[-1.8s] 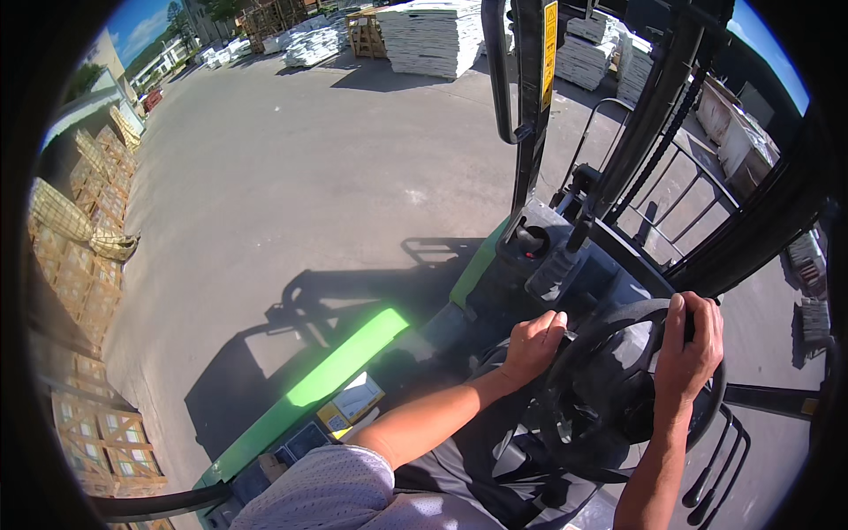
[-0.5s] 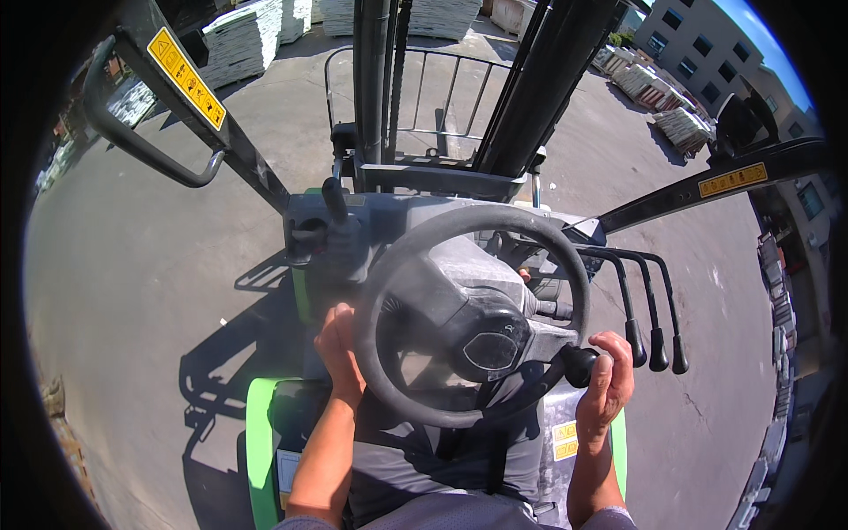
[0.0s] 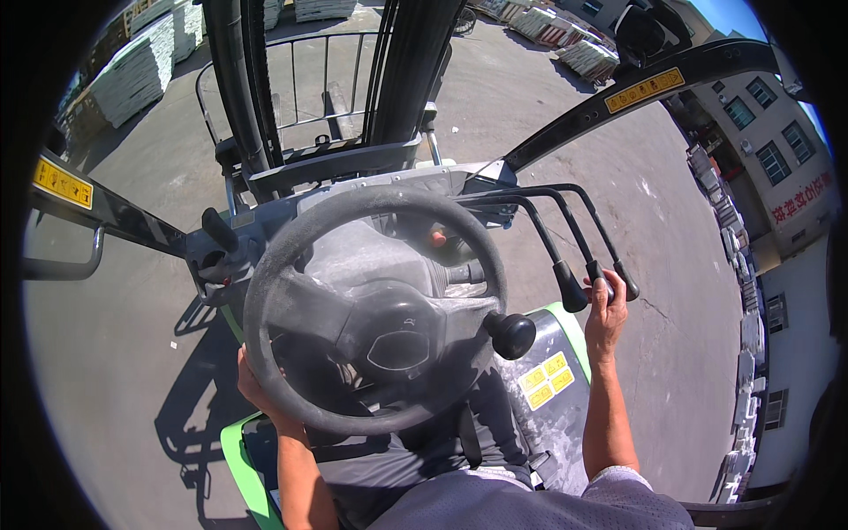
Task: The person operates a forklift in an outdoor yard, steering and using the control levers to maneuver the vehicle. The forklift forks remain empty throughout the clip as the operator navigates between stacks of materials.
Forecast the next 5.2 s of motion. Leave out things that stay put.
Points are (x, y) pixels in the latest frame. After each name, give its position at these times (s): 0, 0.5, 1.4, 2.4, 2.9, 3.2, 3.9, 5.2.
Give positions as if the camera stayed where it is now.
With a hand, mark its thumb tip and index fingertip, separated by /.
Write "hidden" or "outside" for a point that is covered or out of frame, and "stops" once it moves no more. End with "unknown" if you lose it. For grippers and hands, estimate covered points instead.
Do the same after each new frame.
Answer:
black steering wheel: (376, 310) (376, 310) (393, 293) (404, 288) (397, 279) (404, 278) (398, 270) (446, 255)
black hydraulic control lever: (599, 281) (589, 234) stops
long black hydraulic control lever: (625, 282) (621, 190) hidden (612, 230) stops
left hand: (258, 346)/(267, 345) (259, 343)/(273, 347) (256, 321)/(266, 335) (310, 338)/(301, 336) (261, 289)/(271, 286) (320, 331)/(334, 325) (395, 340)/(400, 343) (429, 315)/(437, 319)
right hand: (604, 281)/(603, 274) (620, 175)/(611, 180) (500, 300)/(504, 278) (506, 273)/(503, 271) (441, 168)/(442, 162) (304, 372)/(297, 360) (283, 246)/(284, 239) (515, 320)/(518, 310)

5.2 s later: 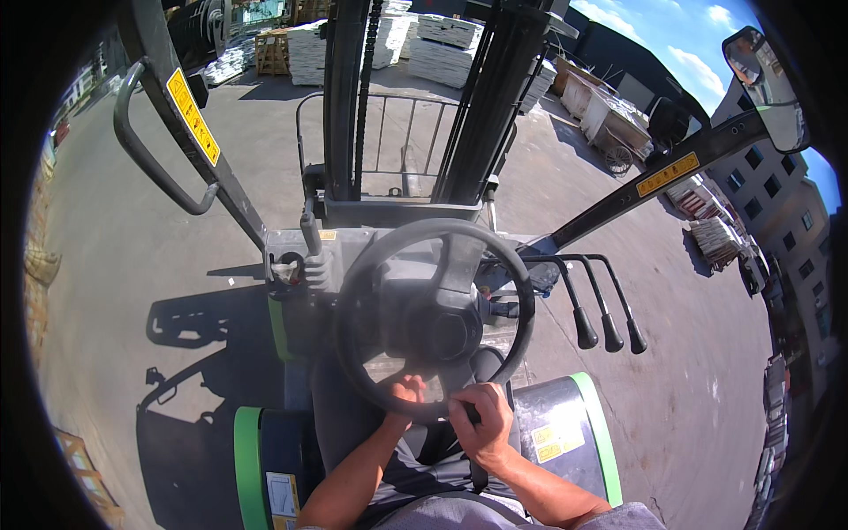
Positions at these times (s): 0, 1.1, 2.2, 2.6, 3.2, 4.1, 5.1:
black steering wheel: (435, 321) (459, 325) (429, 322) (417, 318) (395, 314) (374, 309) (374, 314)
black hydraulic control lever: (611, 333) (611, 333) (611, 333) (611, 333) (611, 333) (611, 333) (556, 364)
left hand: (417, 374)/(422, 382) (431, 382)/(433, 392) (400, 378)/(406, 382) (291, 304)/(313, 301) (297, 258)/(302, 277) (284, 251)/(291, 264) (280, 253)/(283, 275)
right hand: (454, 400)/(458, 391) (447, 418)/(451, 412) (492, 379)/(495, 373) (458, 388)/(461, 382) (329, 395)/(329, 390) (274, 241)/(277, 235) (545, 382)/(554, 373)

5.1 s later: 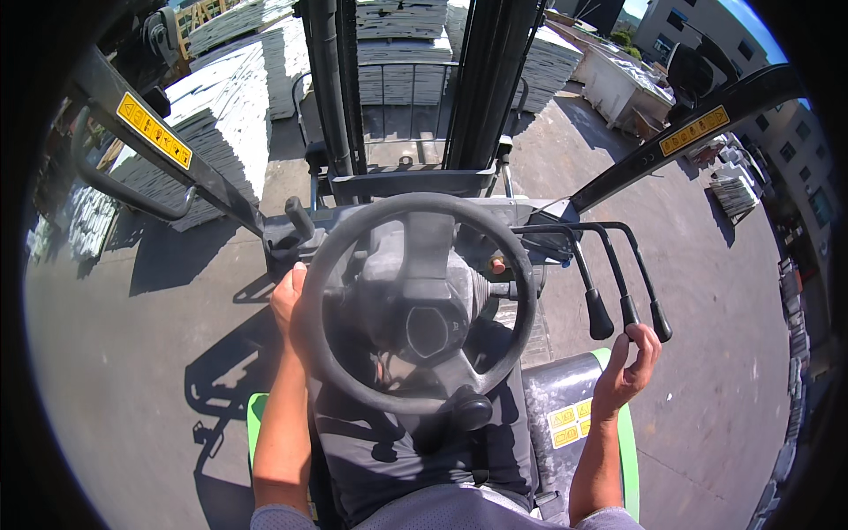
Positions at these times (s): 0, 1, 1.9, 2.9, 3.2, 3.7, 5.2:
black steering wheel: (420, 305) (420, 305) (424, 313) (441, 318) stops
black hydraulic control lever: (631, 315) (625, 321) (624, 332) (624, 332) (624, 332) (604, 300) (615, 315)
left hand: (299, 265)/(307, 289) (300, 271)/(308, 295) (307, 272)/(316, 293) (317, 275)/(324, 288) (323, 280)/(332, 295) (323, 281)/(336, 299) (324, 308)/(339, 327)
right hand: (623, 337)/(632, 326) (614, 343)/(619, 333) (520, 284)/(524, 274) (420, 412)/(420, 410) (429, 418)/(430, 413) (606, 287)/(606, 282) (601, 308)/(608, 301)

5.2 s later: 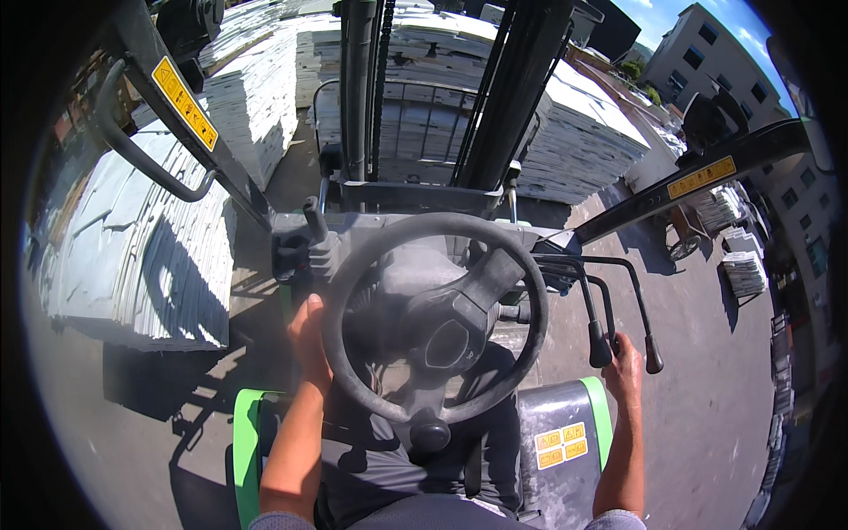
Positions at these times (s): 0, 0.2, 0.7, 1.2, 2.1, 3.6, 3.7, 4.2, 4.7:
black hydraulic control lever: (616, 350) (605, 353) (600, 353) (597, 355) (594, 351) (611, 324) (611, 326) (612, 325) (617, 337)
left hand: (313, 296)/(325, 319) (312, 292)/(326, 316) (308, 297)/(327, 314) (308, 298)/(325, 317) (308, 297)/(328, 311) (312, 293)/(322, 302) stops
right hand: (603, 342)/(610, 337) (595, 360)/(601, 352) (589, 361)/(597, 354) (588, 363)/(597, 355) (588, 358)/(596, 352) (612, 312)/(615, 312) (611, 312)/(614, 312) (613, 312)/(615, 312) (588, 339)/(596, 325)

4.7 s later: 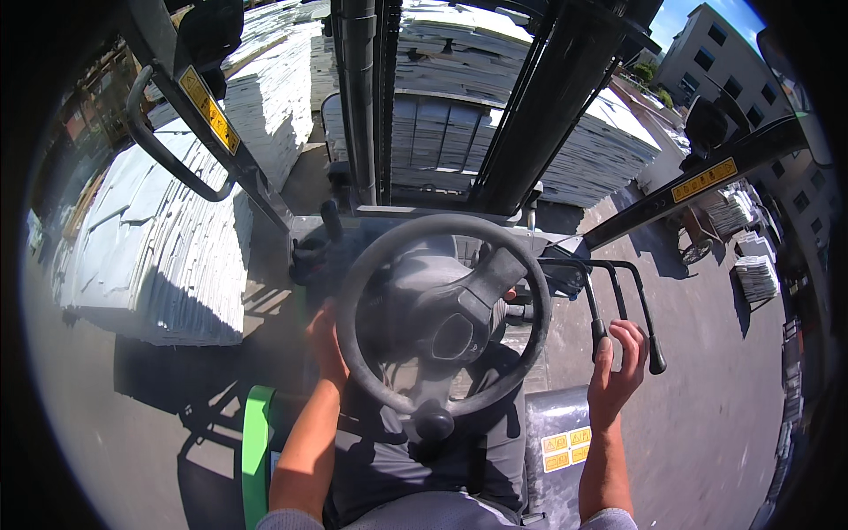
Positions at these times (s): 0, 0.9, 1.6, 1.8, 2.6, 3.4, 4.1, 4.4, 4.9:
black steering wheel: (443, 318) (448, 310) (464, 328) (468, 350) (508, 447) (515, 492) (543, 499) (548, 505) (559, 508)
black hydraulic control lever: (628, 341) (722, 506) stops
left hand: (330, 304)/(337, 310) (341, 304)/(346, 315) (351, 324)/(353, 324) (350, 351)/(355, 350) (395, 455)/(398, 447) (425, 509)/(420, 502) (430, 499)/(425, 498) (431, 512)/(436, 502) (440, 521)/(445, 508)
right hand: (600, 345)/(608, 332) (384, 414)/(379, 406) (474, 251)/(474, 239) (539, 314)/(541, 302) (550, 515)/(556, 517) (595, 514)/(602, 514) outside outside outside

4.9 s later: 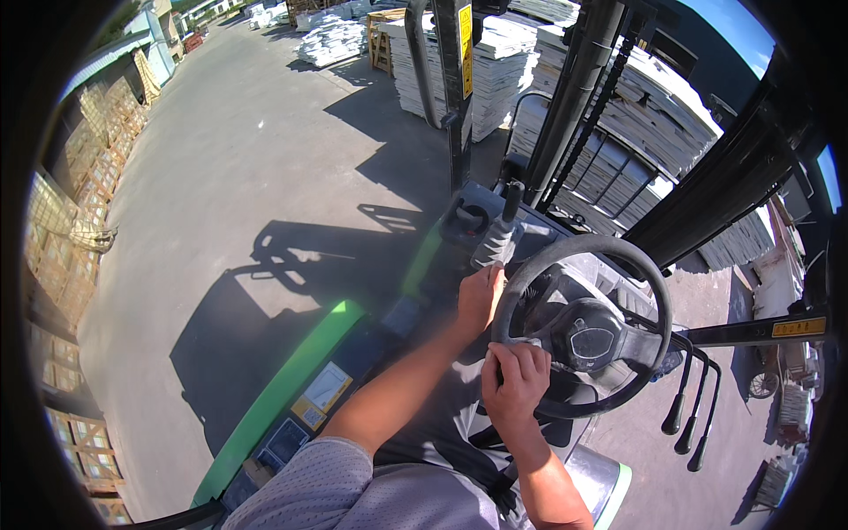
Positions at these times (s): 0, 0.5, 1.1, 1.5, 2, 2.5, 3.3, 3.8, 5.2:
black steering wheel: (582, 326) (593, 325) (602, 323) (607, 348) (615, 360) (622, 367) (664, 371) (669, 362) (685, 474)
left hand: (501, 265)/(499, 277) (506, 268)/(503, 278) (510, 268)/(507, 278) (511, 281)/(510, 288) (522, 291)/(517, 301) (516, 295)/(515, 307) (528, 302)/(525, 293) (541, 309)/(534, 300) (569, 399)/(561, 410)
right hand: (494, 355)/(493, 349) (506, 367)/(507, 361) (511, 369)/(513, 362) (513, 391)/(516, 382) (526, 405)/(529, 400) (520, 421)/(525, 413) (671, 246)/(678, 248) (684, 407)/(700, 403) outside

